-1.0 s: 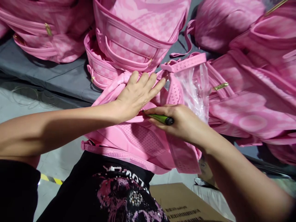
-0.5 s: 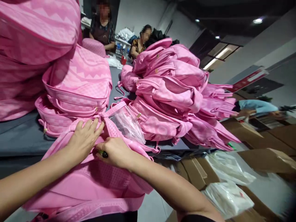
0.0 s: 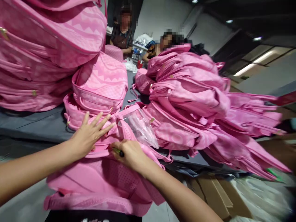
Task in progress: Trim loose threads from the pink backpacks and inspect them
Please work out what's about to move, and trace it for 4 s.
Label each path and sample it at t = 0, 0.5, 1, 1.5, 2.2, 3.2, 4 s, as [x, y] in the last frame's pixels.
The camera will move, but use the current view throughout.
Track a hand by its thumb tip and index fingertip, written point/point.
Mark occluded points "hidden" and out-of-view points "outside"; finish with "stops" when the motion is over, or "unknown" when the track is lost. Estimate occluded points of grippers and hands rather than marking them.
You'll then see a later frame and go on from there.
green pen-shaped thread trimmer: [119, 152] [113, 151] [112, 152] [101, 151] [106, 152] [161, 128] hidden
pink patterned backpack: [106, 170] [114, 167] [114, 167] [112, 159] [108, 160] [111, 151] [124, 112]
left hand: [98, 144]/[116, 123] [86, 143]/[103, 121] [85, 139]/[94, 117] [82, 137]/[95, 117] [81, 135]/[95, 117] [79, 135]/[87, 120] [126, 104]/[129, 99]
right hand: [114, 150]/[112, 150] [107, 151]/[105, 146] [106, 152]/[104, 146] [93, 152]/[90, 146] [97, 151]/[96, 145] [160, 129]/[155, 126] [206, 54]/[204, 52]

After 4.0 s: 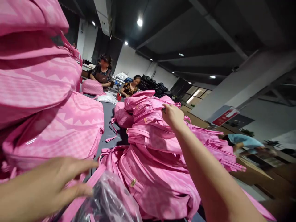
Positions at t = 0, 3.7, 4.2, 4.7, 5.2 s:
pink patterned backpack: hidden [157, 113] [150, 97] [132, 47] [100, 121]
left hand: [85, 185]/[93, 169] [149, 123]/[152, 113] unknown

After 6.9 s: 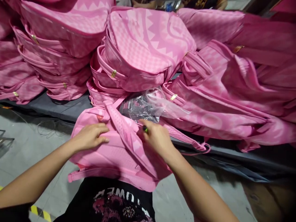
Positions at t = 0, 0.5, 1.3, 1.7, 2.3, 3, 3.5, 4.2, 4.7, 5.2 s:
green pen-shaped thread trimmer: [145, 129] [166, 101] [165, 98] [151, 100] [182, 100] [136, 138] [133, 135] [116, 129] [107, 131] [99, 134]
clear plastic bag of tags: [147, 107] [153, 108] [153, 113] [153, 109] [147, 108] stops
black card tag: hidden hidden hidden hidden hidden [114, 129] [118, 134] [100, 124] [100, 132] hidden
left hand: [109, 140]/[104, 139] [140, 112]/[148, 109] [144, 108]/[148, 109] [142, 110]/[150, 106] [126, 107]/[130, 106] [109, 129]/[113, 129] [113, 131]/[114, 130] [92, 125]/[95, 125] [96, 139]/[96, 136] [91, 138]/[80, 126]
right hand: [149, 127]/[143, 118] [166, 105]/[164, 102] [154, 107]/[149, 107] [149, 105]/[147, 103] [166, 99]/[163, 99] [119, 135]/[120, 129] [117, 134]/[129, 141] [106, 126]/[107, 126] [106, 131]/[102, 129] [99, 134]/[102, 135]

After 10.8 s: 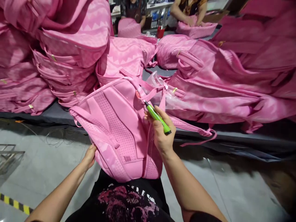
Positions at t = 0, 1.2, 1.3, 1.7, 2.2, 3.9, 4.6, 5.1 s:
green pen-shaped thread trimmer: [158, 118] [161, 125] [161, 119] [163, 128] [157, 127] [182, 160] [138, 146] [140, 139]
pink patterned backpack: [121, 128] [119, 125] [120, 125] [119, 124] [118, 118] [125, 156] [143, 149] [138, 149]
right hand: [154, 121]/[152, 109] [151, 119]/[151, 120] [154, 114]/[153, 118] [152, 120]/[153, 125] [146, 122]/[148, 126] [144, 153]/[140, 136] [130, 148]/[127, 139] [135, 141]/[132, 137]

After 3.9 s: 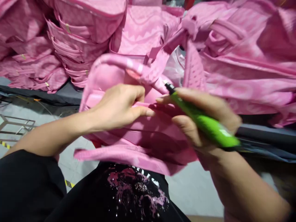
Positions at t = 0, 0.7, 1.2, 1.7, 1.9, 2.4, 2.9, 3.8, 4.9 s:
green pen-shaped thread trimmer: [203, 120] [148, 123] [151, 118] [151, 124] [151, 121] [152, 120] [154, 115] [149, 115] [147, 115]
pink patterned backpack: [139, 123] [153, 128] [147, 128] [146, 129] [146, 128] [147, 126] [149, 125] [148, 123] [148, 122]
left hand: [148, 110]/[138, 110] [139, 107]/[143, 90] [142, 111]/[145, 99] [144, 107]/[147, 109] [141, 112]/[154, 105] [145, 111]/[155, 96] [153, 110]/[154, 93] [146, 108]/[154, 93] [143, 108]/[152, 93]
right hand: [159, 119]/[159, 99] [140, 125]/[137, 117] [145, 119]/[142, 116] [145, 124]/[141, 121] [145, 123]/[142, 121] [147, 121]/[142, 117] [148, 117]/[144, 116] [145, 116]/[142, 115] [142, 115]/[140, 114]

